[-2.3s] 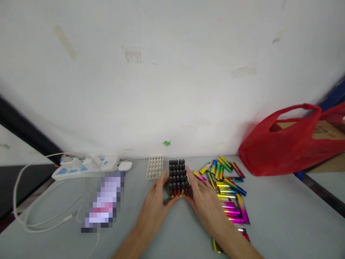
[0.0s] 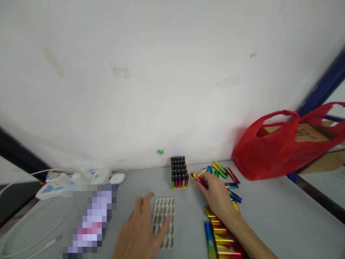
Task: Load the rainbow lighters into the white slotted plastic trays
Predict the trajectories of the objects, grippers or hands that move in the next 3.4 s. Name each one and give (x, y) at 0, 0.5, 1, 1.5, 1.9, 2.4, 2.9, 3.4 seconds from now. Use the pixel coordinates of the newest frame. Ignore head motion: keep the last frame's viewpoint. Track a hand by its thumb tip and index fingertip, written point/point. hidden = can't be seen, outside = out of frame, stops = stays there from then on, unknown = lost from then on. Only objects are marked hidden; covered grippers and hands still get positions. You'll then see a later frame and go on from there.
white slotted plastic tray: (163, 222) (170, 222) (172, 223) (175, 221) (177, 225) stops
pink and gold lighter: (199, 180) (210, 174) (205, 186) (193, 200) (195, 199) (192, 204) (194, 203) (194, 201)
left hand: (163, 213)/(156, 198) (175, 220)/(171, 203) (176, 224)/(173, 204) (176, 217)/(174, 200) (176, 220)/(174, 201) (175, 218)/(175, 202) stops
right hand: (198, 181)/(199, 183) (208, 167)/(207, 173) (205, 174)/(205, 198) (191, 187)/(191, 214) (192, 185)/(198, 211) (187, 192)/(195, 216) (188, 191)/(197, 214) (190, 190)/(197, 212)

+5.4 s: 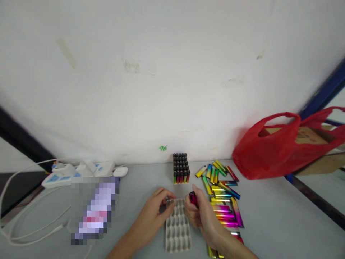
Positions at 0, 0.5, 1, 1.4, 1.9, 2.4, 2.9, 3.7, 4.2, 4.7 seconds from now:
pink and gold lighter: (194, 199) (194, 198) (194, 197) (194, 197) (189, 195) (176, 205) (174, 203) (170, 203) stops
green and gold lighter: (207, 186) (207, 186) (207, 186) (207, 186) (207, 186) (207, 186) (207, 186) (205, 184) (203, 183) (206, 177)
left hand: (176, 202)/(177, 204) (175, 203)/(177, 204) (175, 203)/(177, 203) (176, 203)/(177, 204) (168, 202)/(170, 194) (175, 219)/(175, 197) (177, 220)/(175, 200) (175, 220)/(173, 200) (175, 218)/(173, 193) (174, 218)/(171, 187)

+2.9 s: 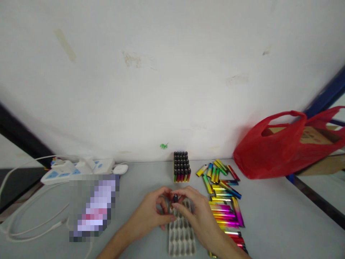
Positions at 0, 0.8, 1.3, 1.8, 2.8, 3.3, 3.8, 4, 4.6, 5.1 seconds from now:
green and gold lighter: (208, 184) (205, 183) (204, 182) (207, 177) (191, 202) (191, 202) (192, 201) (191, 202) stops
left hand: (178, 220)/(175, 199) (175, 219)/(173, 199) (175, 217)/(173, 192) (174, 217)/(171, 185) (175, 217)/(174, 189) (175, 217)/(173, 189) (175, 217)/(173, 190) (175, 218)/(174, 190) stops
right hand: (173, 205)/(170, 196) (209, 179)/(211, 180) (204, 182)/(206, 187) (206, 172)/(204, 180) (187, 190)/(191, 211) (186, 190)/(189, 211) (188, 188)/(192, 211) (187, 189)/(191, 212) stops

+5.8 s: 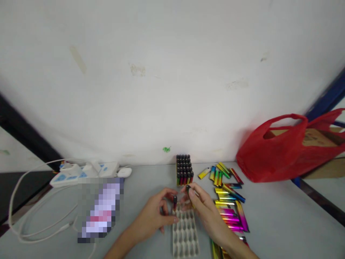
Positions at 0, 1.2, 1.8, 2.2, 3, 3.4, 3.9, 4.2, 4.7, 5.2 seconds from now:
green and gold lighter: (192, 193) (179, 201) stops
silver and gold lighter: (204, 173) (204, 173) (201, 182) (202, 186) (197, 187) (202, 185) (205, 181) (206, 185) (204, 190) (197, 198)
left hand: (179, 222)/(178, 197) (180, 222)/(179, 198) (179, 222)/(179, 199) (179, 222)/(178, 199) (179, 222)/(178, 199) (180, 221)/(178, 197) (179, 216)/(178, 195) (179, 216)/(178, 197) (179, 215)/(177, 198) (179, 211)/(177, 195)
right hand: (189, 190)/(183, 194) (190, 200)/(184, 189) (204, 184)/(197, 179) (202, 187)/(196, 182) (206, 194)/(194, 178) (209, 192)/(198, 180) (202, 181)/(198, 175) (203, 177)/(204, 190) (202, 178)/(204, 201) (194, 189)/(200, 212)

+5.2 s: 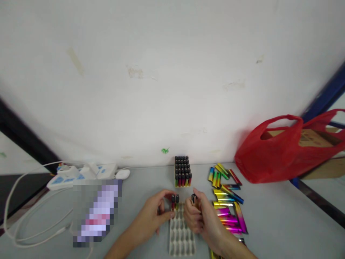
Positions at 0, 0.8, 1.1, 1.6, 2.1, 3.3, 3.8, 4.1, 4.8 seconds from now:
silver and gold lighter: (195, 200) (194, 202) (193, 203) (193, 203) (192, 205) (194, 203) (191, 207) (187, 213) (186, 215)
left hand: (177, 213)/(176, 197) (176, 212)/(174, 197) (176, 212)/(175, 198) (176, 212)/(175, 199) (177, 212)/(175, 198) (177, 211)/(175, 197) (175, 206)/(176, 204) (184, 214)/(188, 215) (182, 216)/(189, 218)
right hand: (191, 190)/(198, 214) (190, 192)/(197, 213) (189, 193)/(196, 214) (189, 195)/(195, 215) (189, 194)/(194, 217) (190, 193)/(197, 215) (191, 196)/(200, 222) (185, 201)/(193, 230) (186, 201)/(191, 232)

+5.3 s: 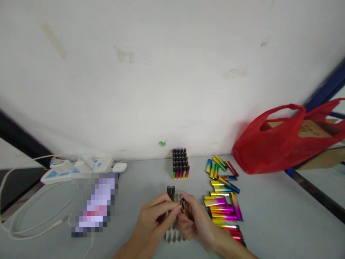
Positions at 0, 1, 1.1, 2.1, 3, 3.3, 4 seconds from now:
silver and gold lighter: (184, 206) (183, 208) (183, 208) (185, 206) (186, 203) (186, 203) (191, 191)
left hand: (180, 208)/(186, 212) (179, 206)/(180, 210) (179, 207)/(178, 212) (182, 206)/(182, 203) (183, 206)/(186, 204) (183, 205)/(186, 204) (168, 200)/(174, 198)

